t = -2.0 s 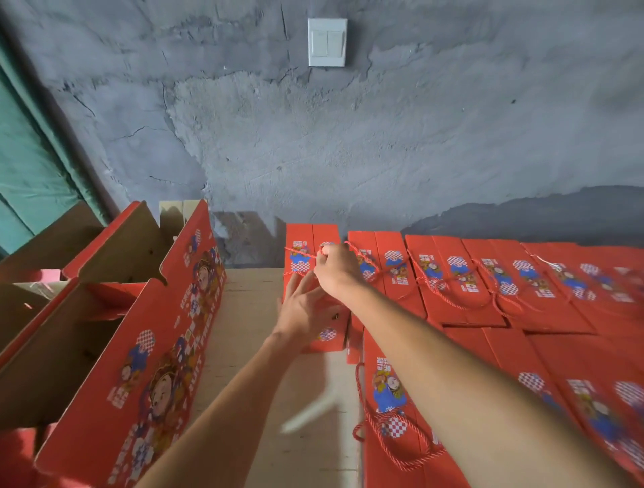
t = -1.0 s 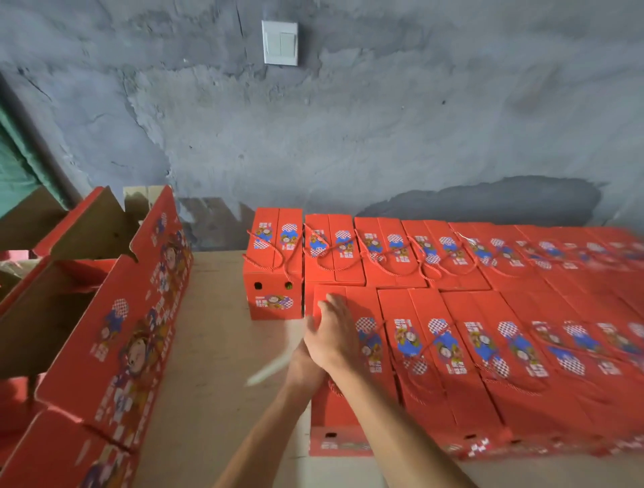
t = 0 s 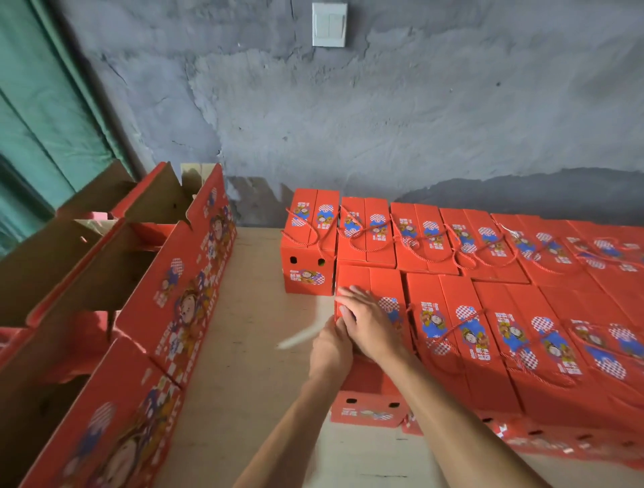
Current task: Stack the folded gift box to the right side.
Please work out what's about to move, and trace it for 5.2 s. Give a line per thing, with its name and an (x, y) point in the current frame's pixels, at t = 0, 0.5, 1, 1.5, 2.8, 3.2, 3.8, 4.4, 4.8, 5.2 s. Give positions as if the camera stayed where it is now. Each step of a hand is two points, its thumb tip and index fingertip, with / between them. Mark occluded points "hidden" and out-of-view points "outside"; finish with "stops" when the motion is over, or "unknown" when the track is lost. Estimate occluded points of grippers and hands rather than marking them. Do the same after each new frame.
red gift box with rope handles: (370, 342) (371, 357) stops
red gift box with rope handles: (75, 413) (75, 413) (91, 441) outside outside outside outside outside outside outside
left hand: (340, 320)/(342, 318) (172, 373)/(164, 340) (60, 462)/(53, 459) outside outside outside outside outside outside outside
right hand: (342, 308)/(337, 298) (166, 360)/(166, 370) (83, 453)/(67, 449) (224, 461)/(239, 439) outside outside outside outside outside outside

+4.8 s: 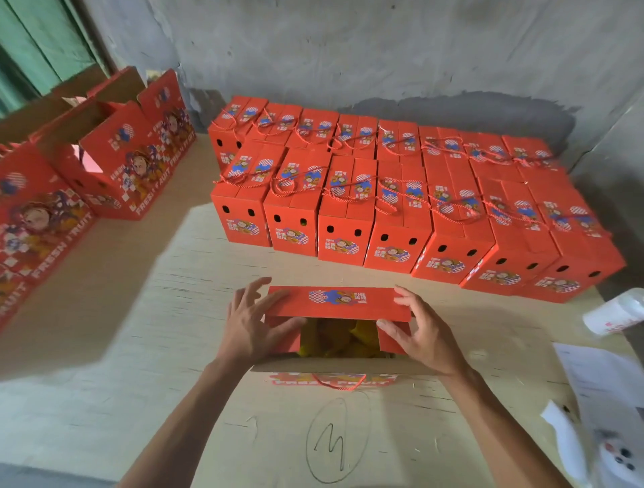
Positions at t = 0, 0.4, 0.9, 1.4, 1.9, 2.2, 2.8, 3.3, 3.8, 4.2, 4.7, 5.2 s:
left hand: (303, 319)/(288, 290) (304, 312)/(299, 290) (295, 313)/(308, 296) (297, 314)/(294, 298) (260, 325)/(282, 321) (267, 354)/(264, 315) (314, 324)/(311, 311) (307, 320)/(306, 318) (329, 316)/(321, 312) (290, 311)/(282, 318) (289, 312)/(288, 327) (290, 308)/(287, 322)
right hand: (382, 324)/(396, 297) (379, 315)/(381, 290) (387, 324)/(387, 304) (391, 317)/(386, 309) (410, 333)/(394, 328) (400, 360)/(393, 337) (382, 321)/(386, 311) (387, 314)/(389, 316) (383, 314)/(397, 301) (389, 312)/(390, 305) (389, 312)/(396, 303) (391, 313)/(399, 304)

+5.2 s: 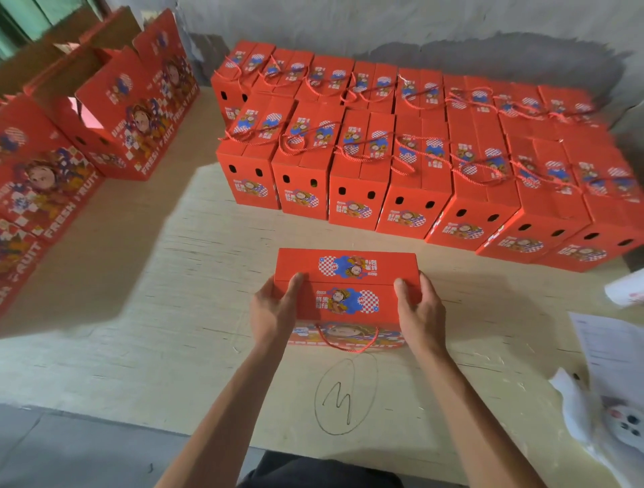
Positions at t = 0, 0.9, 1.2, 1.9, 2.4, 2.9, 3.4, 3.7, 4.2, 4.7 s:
red gift box with rope handles: (347, 298) (287, 294) (266, 292) (266, 291) (250, 303) (176, 325) (94, 256) (123, 198) (179, 144) (213, 132)
left hand: (299, 272)/(297, 286) (254, 260)/(245, 291) (232, 257)/(221, 291) (229, 278)/(213, 311) (196, 305)/(213, 311) (110, 310)/(101, 272) (55, 247)/(11, 204) (88, 187)/(43, 152) (154, 131)/(131, 104) (198, 118)/(184, 101)
right hand: (404, 279)/(412, 270) (314, 281)/(333, 311) (287, 290)/(294, 278) (233, 318)/(233, 323) (213, 305)/(198, 310) (78, 242)/(100, 264) outside/(15, 198) (14, 116)/(42, 137) (120, 74)/(127, 83) (172, 74)/(183, 83)

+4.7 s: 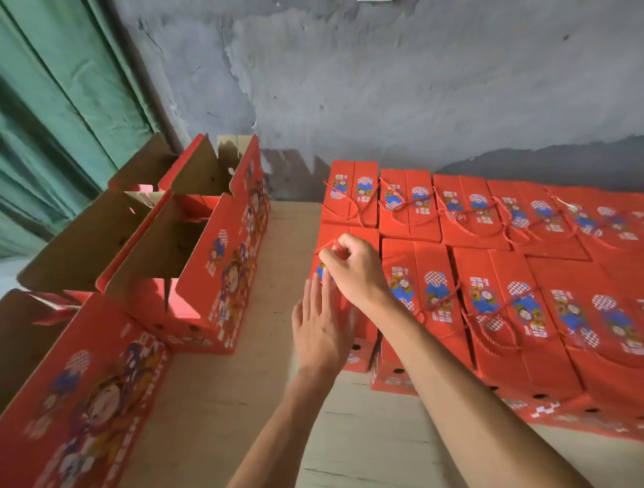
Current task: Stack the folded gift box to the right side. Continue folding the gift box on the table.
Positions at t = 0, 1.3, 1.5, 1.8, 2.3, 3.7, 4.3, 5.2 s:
red gift box with rope handles: (186, 274) (189, 262) (189, 262) (206, 287) (239, 347) (264, 318) (254, 355) outside
open red gift box: (65, 387) (65, 387) (65, 387) (65, 387) (45, 440) (90, 394) stops
left hand: (352, 303)/(323, 273) (177, 281)/(185, 281) (180, 277)/(183, 285) (225, 322)/(206, 328) (198, 456)/(188, 432) (163, 375)/(168, 355) (173, 365)/(188, 380) outside
right hand: (327, 254)/(344, 266) (176, 259)/(199, 256) (192, 265)/(202, 263) (232, 308)/(245, 296) (287, 411)/(287, 390) (288, 334)/(308, 298) (300, 370)/(300, 317) outside

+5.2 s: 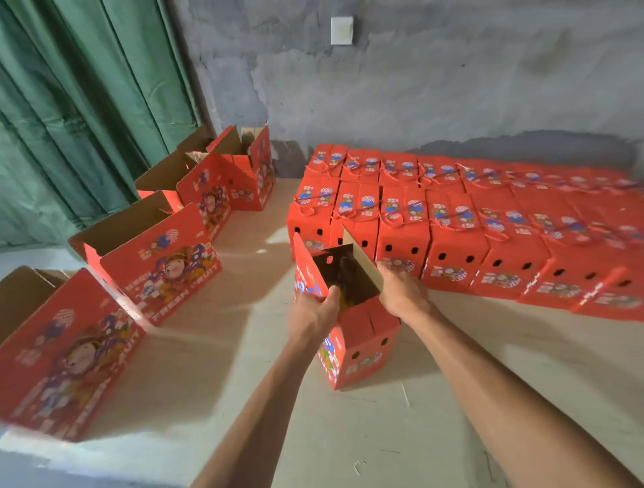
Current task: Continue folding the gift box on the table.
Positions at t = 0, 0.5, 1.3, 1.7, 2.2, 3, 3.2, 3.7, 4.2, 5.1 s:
red gift box with rope handles: (344, 307) (440, 332) (514, 329) (519, 344) (499, 340) (518, 354) (522, 352) (514, 347) stops
left hand: (334, 289)/(333, 317) (450, 334)/(450, 352) (568, 374)/(562, 368) (603, 386)/(614, 402) (488, 370)/(433, 347) (471, 330)/(473, 317) (476, 332)/(470, 327) (467, 314)/(459, 302) (457, 316)/(459, 304) (468, 322)/(465, 318)
right hand: (392, 288)/(380, 258) (496, 312)/(492, 288) (556, 287)/(542, 274) (541, 304)/(578, 276) (543, 308)/(561, 298) (564, 318)/(562, 304) (565, 321)/(569, 302) (556, 330)/(557, 306) (557, 334)/(560, 309) (562, 326)/(559, 308)

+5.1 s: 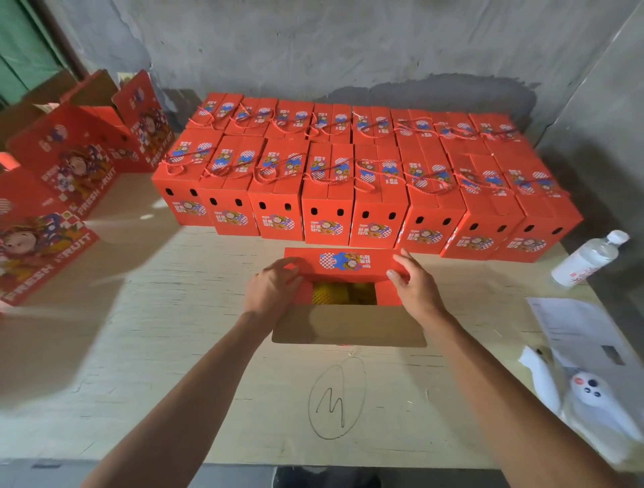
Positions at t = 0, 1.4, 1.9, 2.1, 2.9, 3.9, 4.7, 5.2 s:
left hand: (302, 276)/(304, 272) (304, 279)/(304, 280) (290, 289)/(299, 281) (272, 296)/(290, 284) (299, 290)/(289, 286) (318, 283)/(314, 274) (330, 270)/(326, 275) (334, 264)/(328, 258)
right hand: (390, 272)/(395, 255) (389, 279)/(398, 257) (396, 286)/(399, 265) (394, 293)/(400, 281) (408, 304)/(402, 310) (372, 280)/(381, 271) (369, 267)/(379, 279) (372, 259)/(381, 260)

